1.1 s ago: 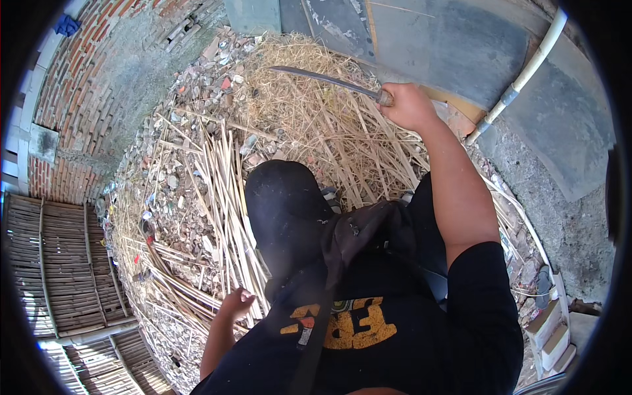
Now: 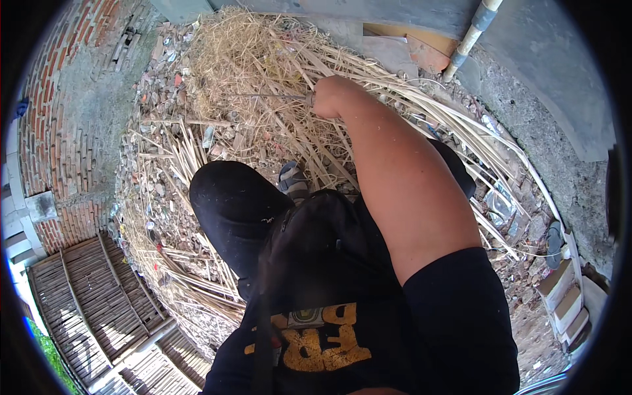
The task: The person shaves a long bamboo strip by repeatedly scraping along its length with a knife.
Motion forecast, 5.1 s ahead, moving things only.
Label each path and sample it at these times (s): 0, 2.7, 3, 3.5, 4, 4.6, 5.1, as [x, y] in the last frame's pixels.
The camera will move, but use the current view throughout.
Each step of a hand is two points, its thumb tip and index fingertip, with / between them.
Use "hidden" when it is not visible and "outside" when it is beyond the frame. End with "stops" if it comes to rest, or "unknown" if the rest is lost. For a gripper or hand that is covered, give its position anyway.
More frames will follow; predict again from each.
long knife with wooden handle: [281, 97] hidden [473, 146] [530, 146] [563, 136] outside [389, 17]
long bamboo strip: hidden hidden hidden [452, 109] [341, 56] [255, 185] [248, 134]
left hand: [291, 271]/[289, 275] [223, 182]/[217, 190] [227, 182]/[221, 186] [223, 182]/[219, 179] [208, 178]/[154, 154] [188, 205]/[176, 200] [207, 240]/[201, 249]
right hand: [325, 108]/[327, 102] [446, 180]/[453, 173] [478, 202]/[485, 193] [524, 226]/[530, 210] [522, 258]/[537, 230] [466, 149]/[472, 115] [403, 60]/[428, 35]

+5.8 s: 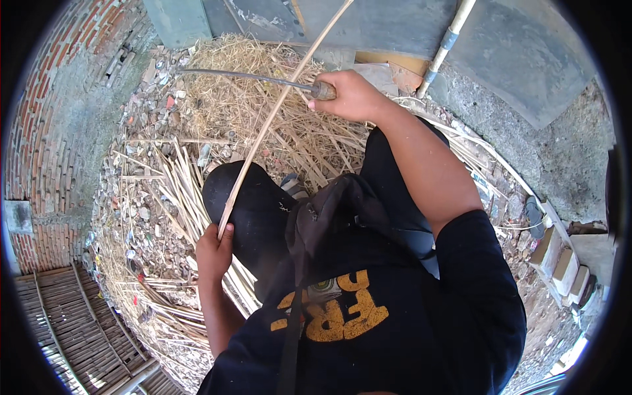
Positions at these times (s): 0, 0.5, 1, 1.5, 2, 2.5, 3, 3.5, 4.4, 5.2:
long knife with wooden handle: [262, 78] [259, 41] [211, 102] [272, 50] [298, 48] [223, 115] [238, 144] [245, 144] stops
long bamboo strip: [265, 128] [186, 133] [199, 142] [211, 132] [233, 126] [226, 127] [196, 147] [209, 143] [212, 145] [211, 138]
small black electronic device with cable: hidden hidden hidden hidden hidden hidden hidden hidden [384, 229] [414, 229]
left hand: [229, 224]/[221, 240] [232, 216]/[222, 226] [245, 190]/[224, 194] [223, 198]/[223, 215] [249, 208]/[242, 217] [259, 190]/[239, 198] [240, 202]/[224, 210] [244, 196]/[230, 205] stops
right hand: [310, 106]/[318, 87] [252, 118]/[263, 117] [201, 145]/[206, 158] [262, 101]/[277, 105] [282, 100]/[297, 103] [226, 148]/[227, 165] [342, 174]/[340, 164] [347, 240]/[350, 223] [411, 242]/[413, 222] [424, 255]/[428, 244]

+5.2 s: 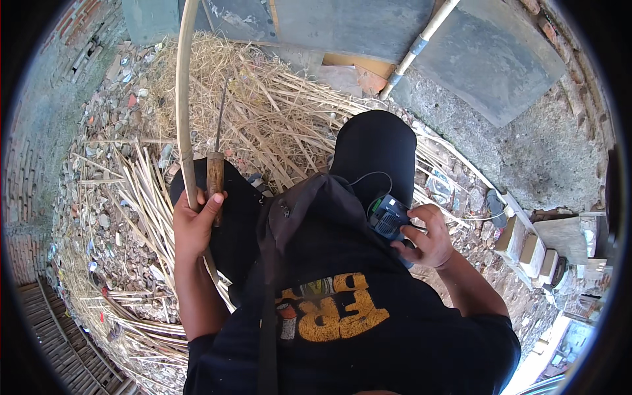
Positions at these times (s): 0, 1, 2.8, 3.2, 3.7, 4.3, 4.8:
long knife with wooden handle: [218, 138] [231, 94] [271, 43] [274, 51] [273, 41] [294, 5] [203, 134]
long bamboo strip: [183, 128] [245, 15] [256, 105] [256, 107] [256, 86] [190, 107] [222, 105]
left hand: [218, 196]/[203, 204] [239, 166]/[228, 170] unknown
right hand: [400, 242]/[404, 230] [224, 132]/[222, 144] [254, 101]/[252, 98] [251, 103]/[250, 100] [250, 96]/[254, 96] [287, 57]/[294, 58] [269, 115]/[262, 105]

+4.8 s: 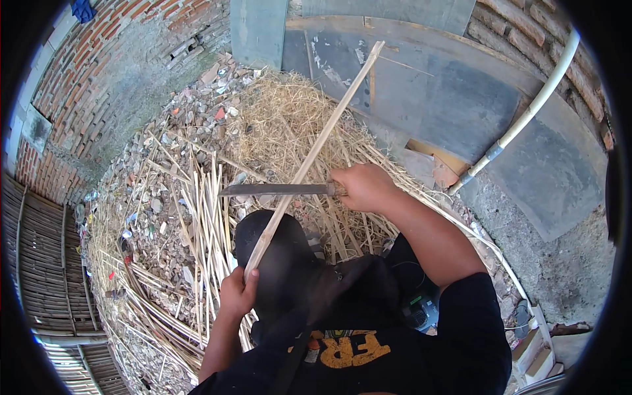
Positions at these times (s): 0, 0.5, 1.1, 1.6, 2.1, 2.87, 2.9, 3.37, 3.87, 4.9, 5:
long knife with wooden handle: [283, 189] [280, 189] [300, 160] [279, 202] [272, 227] [288, 174] [285, 174] [298, 163] [308, 142] [290, 181] [284, 212]
long bamboo strip: [307, 165] [304, 160] [315, 175] [307, 176] [310, 172] [308, 165] [308, 164] [308, 161] [310, 161] [309, 168] [315, 176]
right hand: [347, 193]/[343, 182] [341, 199]/[335, 195] [352, 187]/[349, 177] [340, 203]/[336, 198] [337, 204]/[331, 198] [347, 188]/[344, 183] [346, 190]/[343, 184] [358, 181]/[354, 173] [361, 171]/[355, 159] [354, 190]/[348, 183] [351, 195]/[344, 187]

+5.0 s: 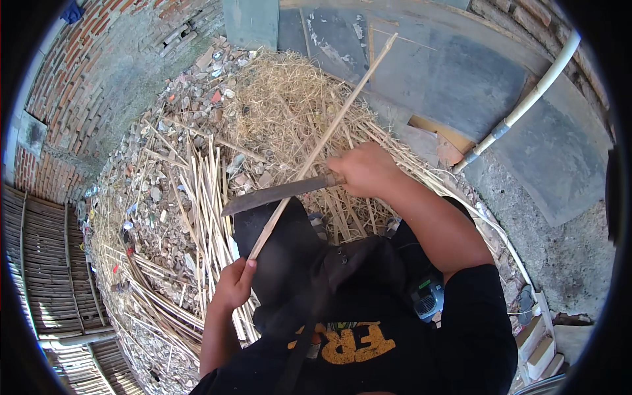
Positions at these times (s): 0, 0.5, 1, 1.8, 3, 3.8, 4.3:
long knife with wooden handle: [283, 192] [281, 193] [286, 176] [318, 104] [311, 122] [285, 170] [338, 86]
right hand: [354, 172]/[347, 165] [351, 174]/[346, 167] [357, 167]/[351, 161] [364, 147]/[361, 139] [363, 149]/[361, 143] [355, 165]/[348, 157] [376, 131]/[378, 116]

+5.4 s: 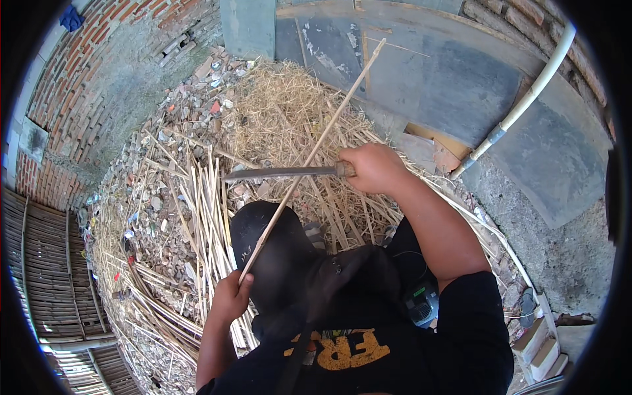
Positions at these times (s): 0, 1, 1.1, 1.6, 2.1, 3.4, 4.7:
long knife with wooden handle: [289, 172] [285, 177] [314, 124] [288, 166] [285, 181] [320, 125] [284, 179]
right hand: [354, 175]/[352, 163] [348, 175]/[348, 167] [358, 156]/[359, 148] [351, 171]/[348, 164] [352, 178]/[349, 168] [365, 154]/[362, 147] [348, 181]/[346, 173]

